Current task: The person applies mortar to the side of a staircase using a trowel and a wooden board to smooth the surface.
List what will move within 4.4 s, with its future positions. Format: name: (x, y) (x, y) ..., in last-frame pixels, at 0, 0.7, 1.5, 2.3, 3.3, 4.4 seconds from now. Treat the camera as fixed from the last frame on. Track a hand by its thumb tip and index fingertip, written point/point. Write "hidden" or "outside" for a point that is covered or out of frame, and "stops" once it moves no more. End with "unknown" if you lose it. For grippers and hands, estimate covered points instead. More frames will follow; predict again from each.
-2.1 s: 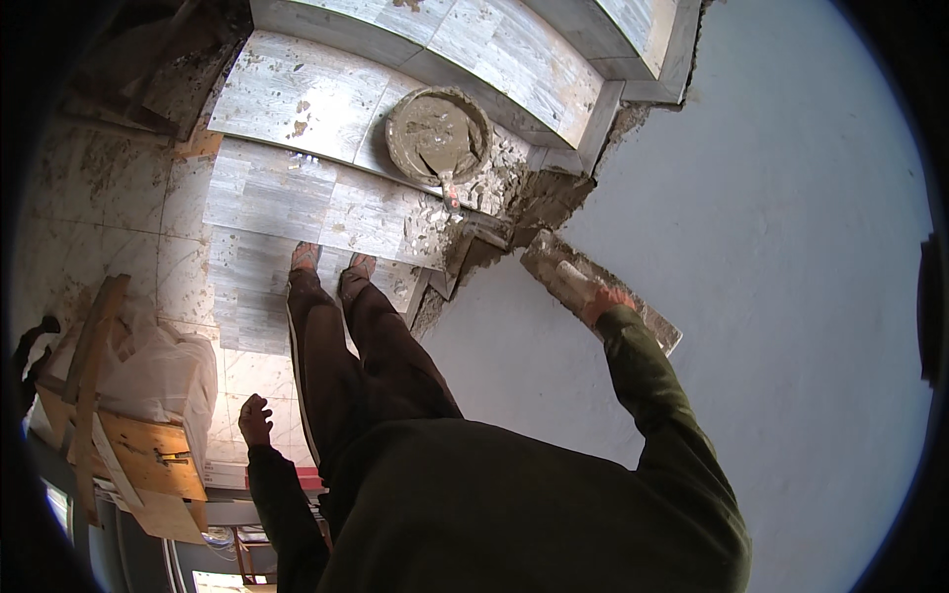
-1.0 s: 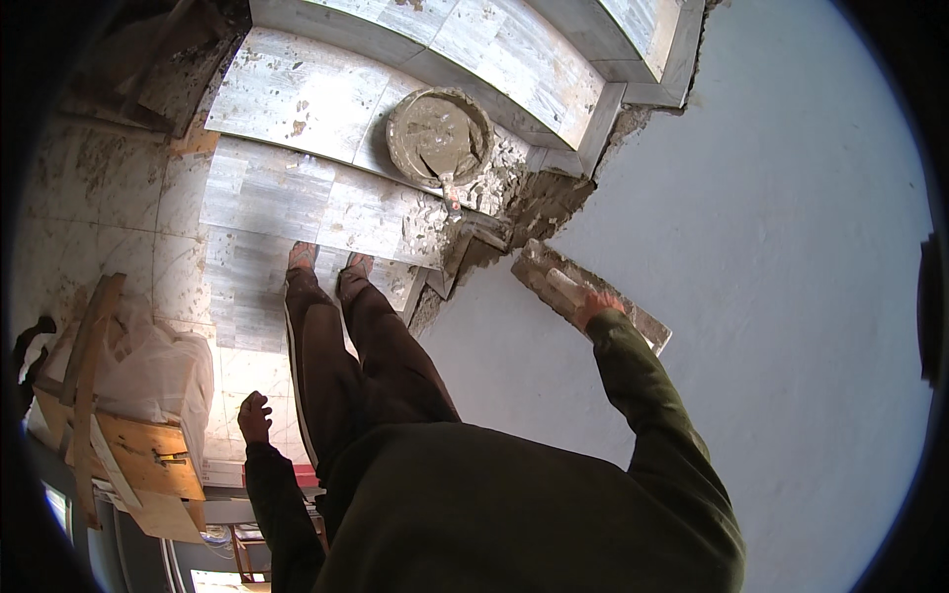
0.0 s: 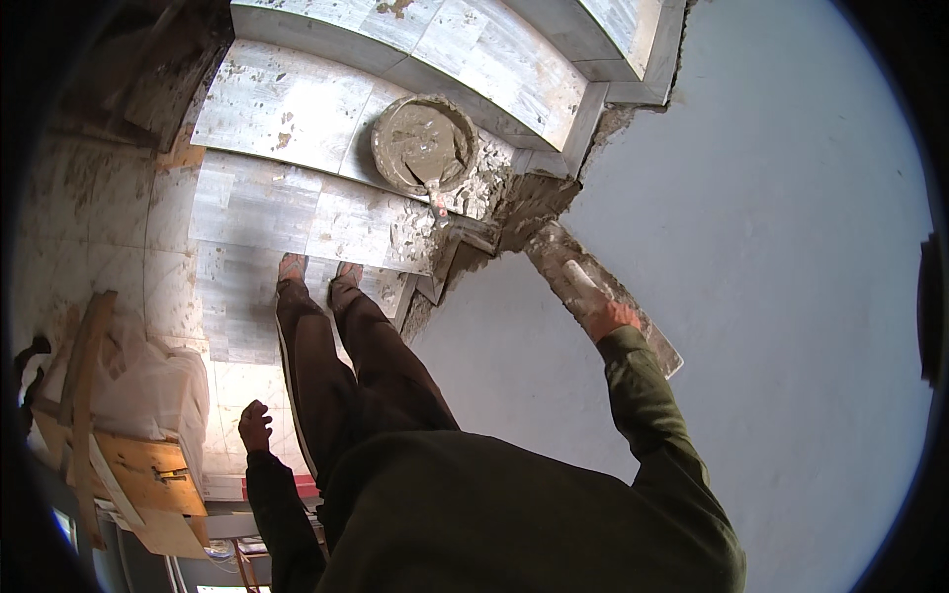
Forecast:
long plastering trowel with wooden handle: (599, 295) (611, 294) (557, 303) (550, 303) (576, 290) (574, 301)
left hand: (254, 402)/(257, 399) (250, 405)/(251, 402) (244, 401)/(245, 398) (227, 398)/(229, 395) (219, 391)/(220, 391) (225, 386)/(229, 384)
right hand: (595, 313)/(602, 304) (604, 309)/(607, 301) (551, 314)/(554, 313) (538, 310)/(541, 312) (563, 295)/(563, 300) (564, 310)/(565, 312)

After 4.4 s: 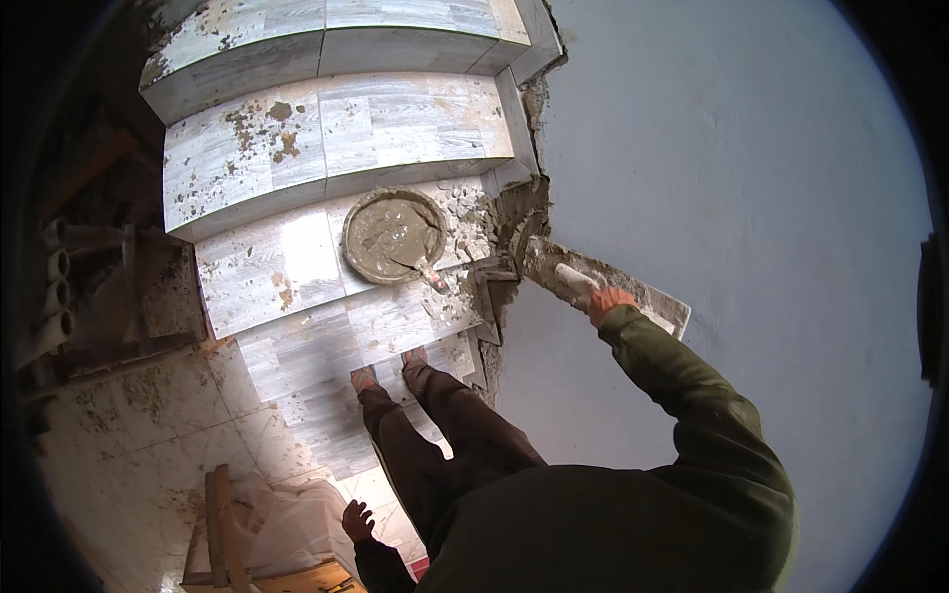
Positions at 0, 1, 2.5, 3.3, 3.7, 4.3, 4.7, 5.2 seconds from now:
long plastering trowel with wooden handle: (602, 286) (619, 250) (601, 249) (605, 242) (604, 253) (614, 238) (605, 237) (578, 277)
right hand: (597, 301)/(600, 301) (602, 253)/(602, 246) (600, 268)/(601, 264) (601, 256)/(604, 256) (602, 272)/(605, 267) (609, 256)/(614, 256) (602, 250)/(606, 248) (576, 290)/(582, 288)

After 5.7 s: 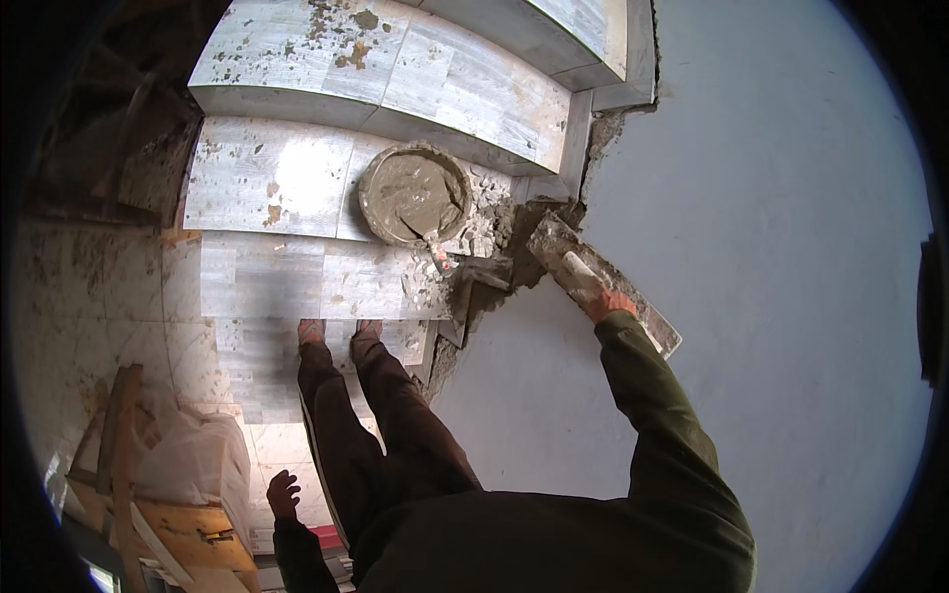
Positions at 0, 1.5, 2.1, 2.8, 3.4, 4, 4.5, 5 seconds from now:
long plastering trowel with wooden handle: (601, 283) (602, 280) (519, 365) (480, 363) (478, 309) (504, 312) (507, 316) (516, 293)
left hand: (283, 474)/(285, 470) (263, 466)/(268, 460) (253, 399)/(252, 398) (297, 246)/(285, 223) (314, 195)/(314, 166) (330, 197)/(327, 170) stops
right hand: (596, 300)/(598, 292) (591, 291)/(595, 282) (509, 400)/(529, 392) (454, 403)/(473, 399) (444, 338)/(460, 342) (465, 331)/(479, 339) (468, 334)/(481, 341) (483, 318)/(499, 323)

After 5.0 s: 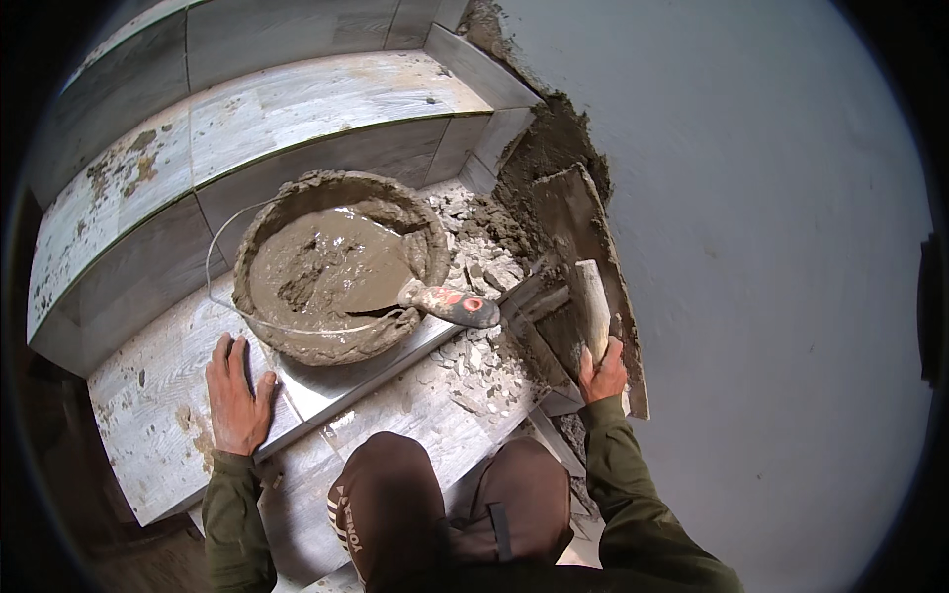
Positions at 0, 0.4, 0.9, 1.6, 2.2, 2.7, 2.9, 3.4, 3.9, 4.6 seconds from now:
long plastering trowel with wooden handle: (592, 285) (607, 282) (625, 307) (617, 307) (607, 310) (590, 304) (576, 285) (566, 279) (591, 316) (593, 284)
right hand: (586, 351)/(609, 337) (608, 345)/(627, 331) (628, 371)/(648, 357) (623, 370)/(640, 353) (606, 370)/(624, 355) (587, 362)/(606, 343) (577, 345)/(597, 330) (563, 334)/(582, 323) (586, 379)/(606, 362) (591, 333)/(610, 319)

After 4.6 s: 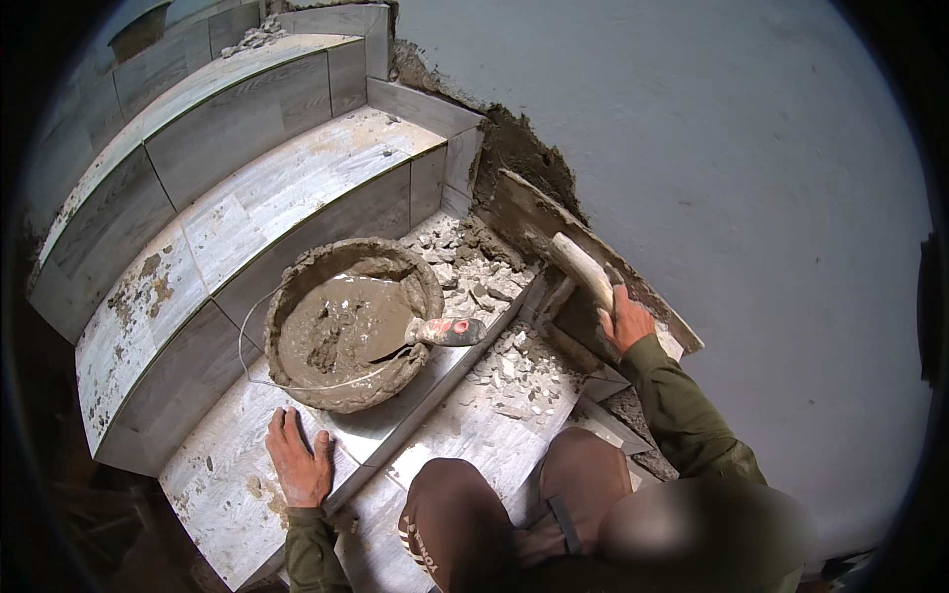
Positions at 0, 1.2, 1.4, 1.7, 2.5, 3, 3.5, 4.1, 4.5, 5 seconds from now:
long plastering trowel with wooden handle: (592, 267) (589, 267) (581, 254) (595, 254) (608, 226) (612, 260) (656, 269) (664, 293) (658, 297) (642, 292)
right hand: (604, 314)/(618, 295) (601, 310)/(615, 294) (592, 299)/(607, 283) (602, 303)/(618, 288) (614, 289)/(633, 268) (624, 317)/(640, 295) (669, 337)/(685, 319) (683, 351)/(696, 331) (678, 353)/(692, 332) (666, 351)/(677, 330)

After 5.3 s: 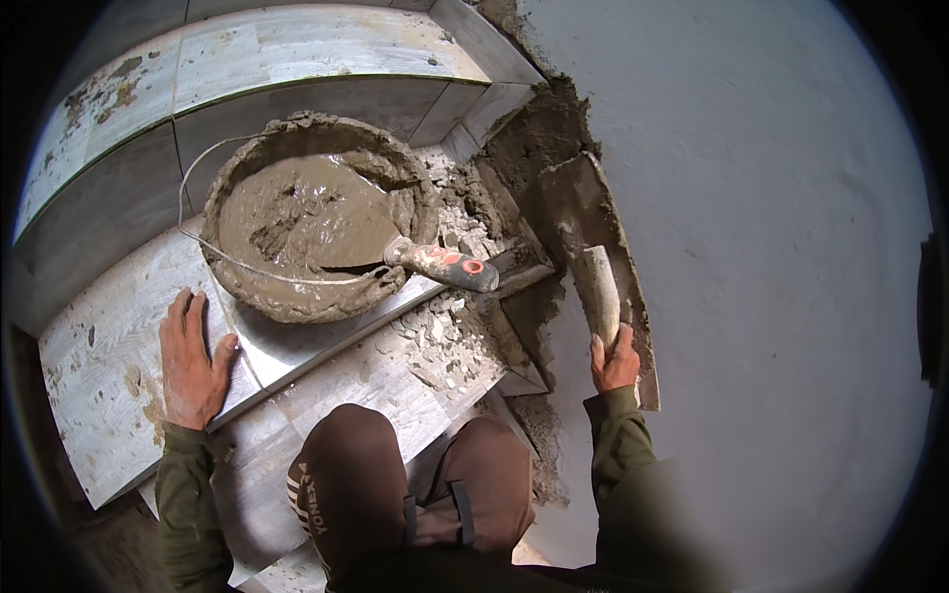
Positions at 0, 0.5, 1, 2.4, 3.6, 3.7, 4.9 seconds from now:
long plastering trowel with wooden handle: (599, 274) (591, 263) (568, 263) (620, 210) (655, 185) (664, 199) (686, 248)
right hand: (599, 343)/(616, 331) (592, 328)/(613, 314) (560, 320)/(584, 308) (607, 272)/(630, 266) (658, 255)/(679, 239) (664, 270)/(685, 252) (699, 311)/(716, 294)

